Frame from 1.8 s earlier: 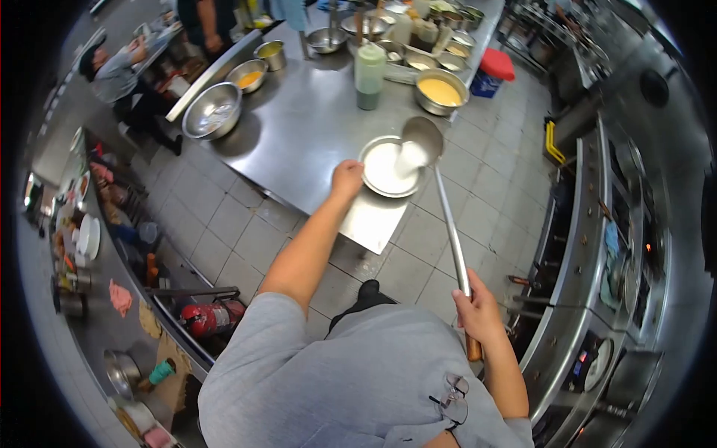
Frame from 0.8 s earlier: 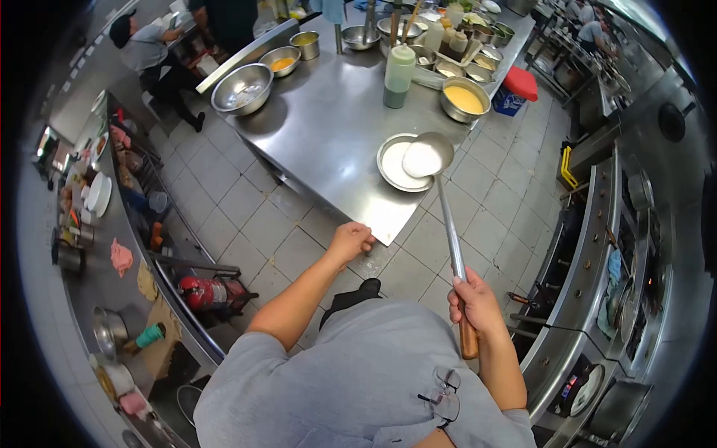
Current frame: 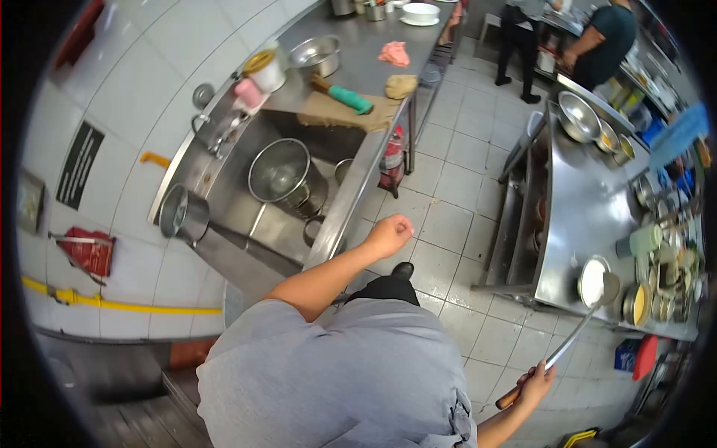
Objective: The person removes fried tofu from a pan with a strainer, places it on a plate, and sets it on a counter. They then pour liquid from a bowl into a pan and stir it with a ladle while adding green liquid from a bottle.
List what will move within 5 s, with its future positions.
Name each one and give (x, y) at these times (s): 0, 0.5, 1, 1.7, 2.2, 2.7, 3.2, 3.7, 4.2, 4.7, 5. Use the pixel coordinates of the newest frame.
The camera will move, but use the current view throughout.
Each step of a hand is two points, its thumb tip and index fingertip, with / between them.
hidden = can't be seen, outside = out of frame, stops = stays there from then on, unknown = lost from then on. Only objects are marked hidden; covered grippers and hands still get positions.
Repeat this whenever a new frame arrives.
long steel ladle with wooden handle: (571, 336) (580, 320) (569, 307) (577, 302) (581, 330) (578, 327) (577, 334) (576, 322) stops
left hand: (411, 232)/(409, 230) (224, 137)/(227, 136) (237, 140)/(240, 139) (218, 125)/(222, 125) (363, 141)/(361, 132) (405, 163)/(402, 148) (404, 163)/(399, 153) stops
right hand: (543, 361)/(551, 357) (565, 355)/(560, 350) (563, 332)/(556, 327) (558, 325)/(554, 326) (544, 350)/(556, 355) (563, 340)/(558, 337) (547, 344)/(547, 341) (553, 339)/(550, 337) (557, 343)/(554, 342) (542, 349)/(553, 352) (558, 345)/(554, 344)

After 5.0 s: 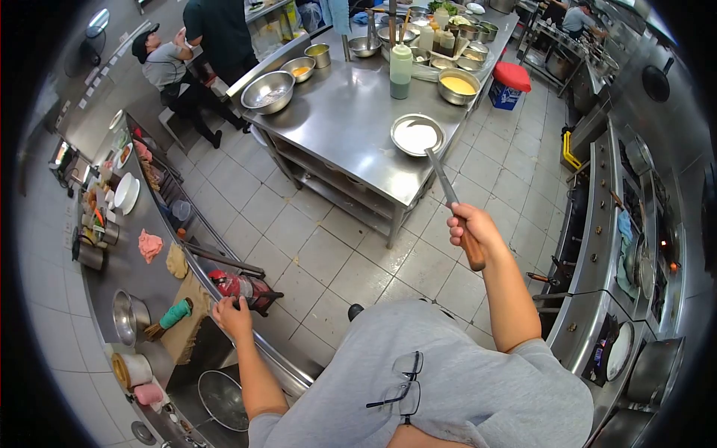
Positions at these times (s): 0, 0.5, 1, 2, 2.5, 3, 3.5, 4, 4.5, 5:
long steel ladle with wooden handle: (444, 181) (456, 178) (456, 175) (452, 175) (445, 182) (445, 181) (454, 166) (446, 185) (458, 179) (461, 174)
right hand: (454, 206)/(452, 210) (458, 208)/(456, 208) (461, 212)/(468, 195) (455, 217)/(457, 209) (446, 216)/(448, 217) (457, 205)/(454, 208) (457, 215)/(466, 198) (451, 211)/(449, 211) (458, 217)/(456, 209) (478, 229)/(482, 206)

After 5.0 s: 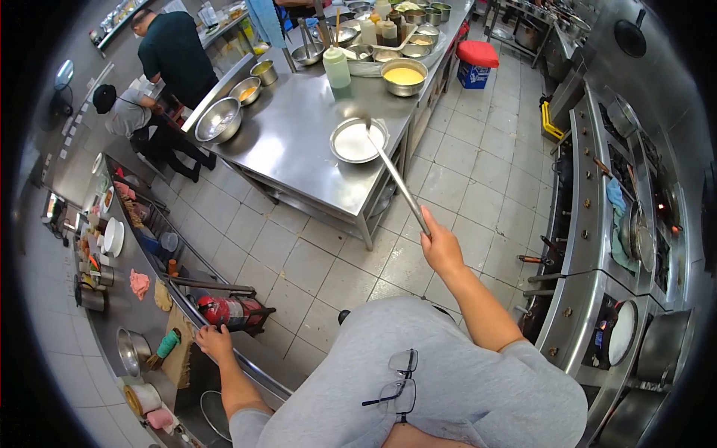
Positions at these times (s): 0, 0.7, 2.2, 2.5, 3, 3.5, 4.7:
long steel ladle with wooden handle: (395, 177) (407, 169) (618, 354) (632, 340) (623, 358) (631, 347) (628, 356)
steel bowl of white liquid: (358, 140) (357, 141) (561, 207) (596, 231) (630, 263) (641, 291) (649, 316)
left hand: (224, 329)/(216, 329) (349, 154)/(350, 159) (558, 215)/(555, 215) (595, 230)/(591, 231) (630, 254)/(627, 257) (640, 281)/(637, 284) (650, 306)/(645, 308)
right hand: (423, 234)/(424, 209) (432, 223)/(430, 206) (605, 357)/(603, 358) (622, 353)/(620, 350) (602, 365)/(611, 371) (624, 358)/(621, 354) (619, 366)/(617, 362)

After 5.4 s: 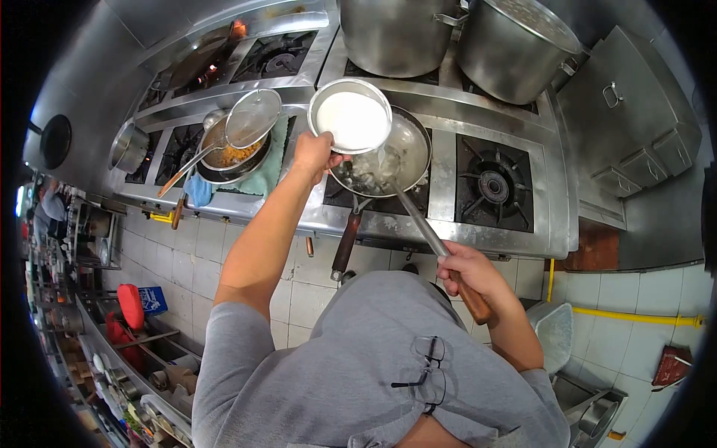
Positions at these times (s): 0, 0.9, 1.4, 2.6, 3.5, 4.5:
long steel ladle with wooden handle: (421, 224) (430, 210) (426, 215) (432, 205) (422, 213) (427, 207)
steel bowl of white liquid: (350, 116) (350, 114) (347, 112) (346, 107) (344, 100) (286, 163)
left hand: (332, 139)/(333, 138) (332, 135)/(337, 136) (329, 134)/(335, 133) (331, 129)/(333, 125) (329, 123)/(332, 121) (279, 196)/(287, 194)
right hand: (441, 262)/(433, 252) (442, 258)/(448, 229) (446, 269)/(439, 243) (443, 262)/(442, 231) (442, 266)/(435, 240) (435, 254)/(434, 229)

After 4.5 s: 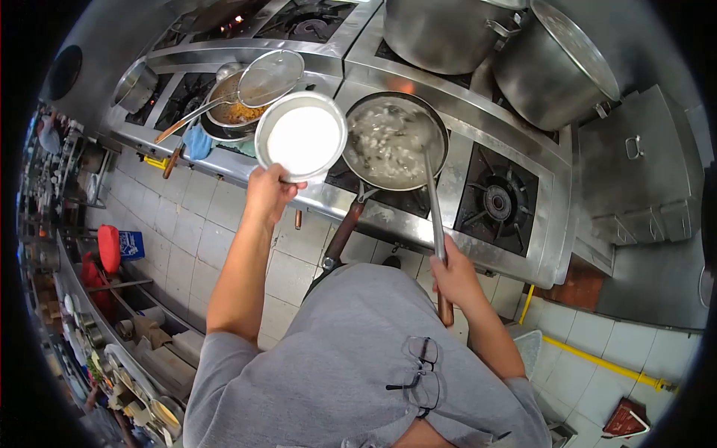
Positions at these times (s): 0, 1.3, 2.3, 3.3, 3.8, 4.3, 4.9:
long steel ladle with wooden handle: (435, 213) (388, 226) (361, 232) (390, 183) (391, 228) (362, 245) (360, 240)
steel bowl of white liquid: (301, 137) (187, 419) outside stops
blue cloth: (197, 142) (197, 142) (197, 142) (201, 149) (225, 321) outside (211, 447)
left hand: (284, 169)/(293, 168) (206, 424)/(205, 419) (191, 419)/(197, 416) (210, 162)/(202, 160) (215, 319)/(215, 318) outside outside
right hand: (433, 262)/(437, 236) (386, 229)/(386, 241) (374, 240)/(374, 248) (406, 229)/(403, 224) (397, 238)/(398, 246) (368, 255)/(370, 265) (365, 241)/(364, 253)

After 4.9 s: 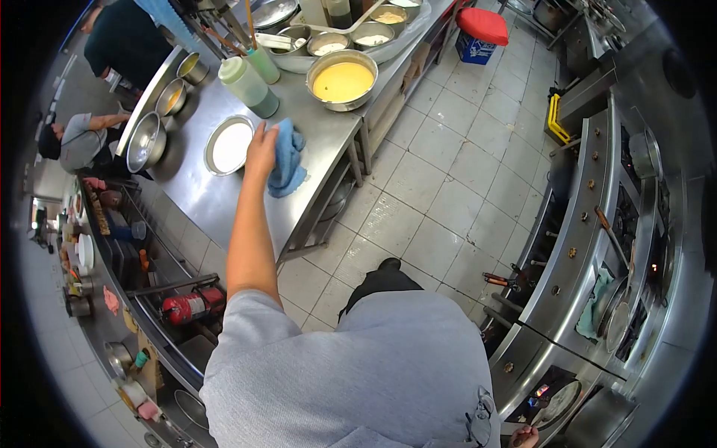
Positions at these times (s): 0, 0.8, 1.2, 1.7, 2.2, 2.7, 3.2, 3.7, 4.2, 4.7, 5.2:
long steel ladle with wooden handle: (540, 421) (530, 425) (531, 427) (534, 427) (537, 438) (541, 436) (535, 438) (542, 438) (544, 430) (540, 432) (546, 431)
blue cloth: (286, 158) (284, 233) (284, 206) (345, 162) (274, 234) hidden hidden hidden hidden hidden hidden
left hand: (273, 127)/(267, 126) (286, 249)/(277, 223) (278, 206)/(259, 184) (331, 167)/(333, 150) (269, 230)/(260, 204) (437, 268)/(452, 243) (408, 269)/(407, 248) (376, 259)/(369, 248) (377, 253)/(379, 239) (386, 258)/(381, 244) (383, 259)/(376, 246)
right hand: (536, 422)/(532, 422) (532, 426)/(528, 426) (530, 430)/(525, 429) (538, 430)/(533, 429) (527, 445)/(529, 440) (530, 441)/(528, 440) (529, 436)/(526, 436) (536, 441)/(533, 440) (533, 433)/(530, 433) (535, 426)/(531, 425) (539, 434)/(536, 431)

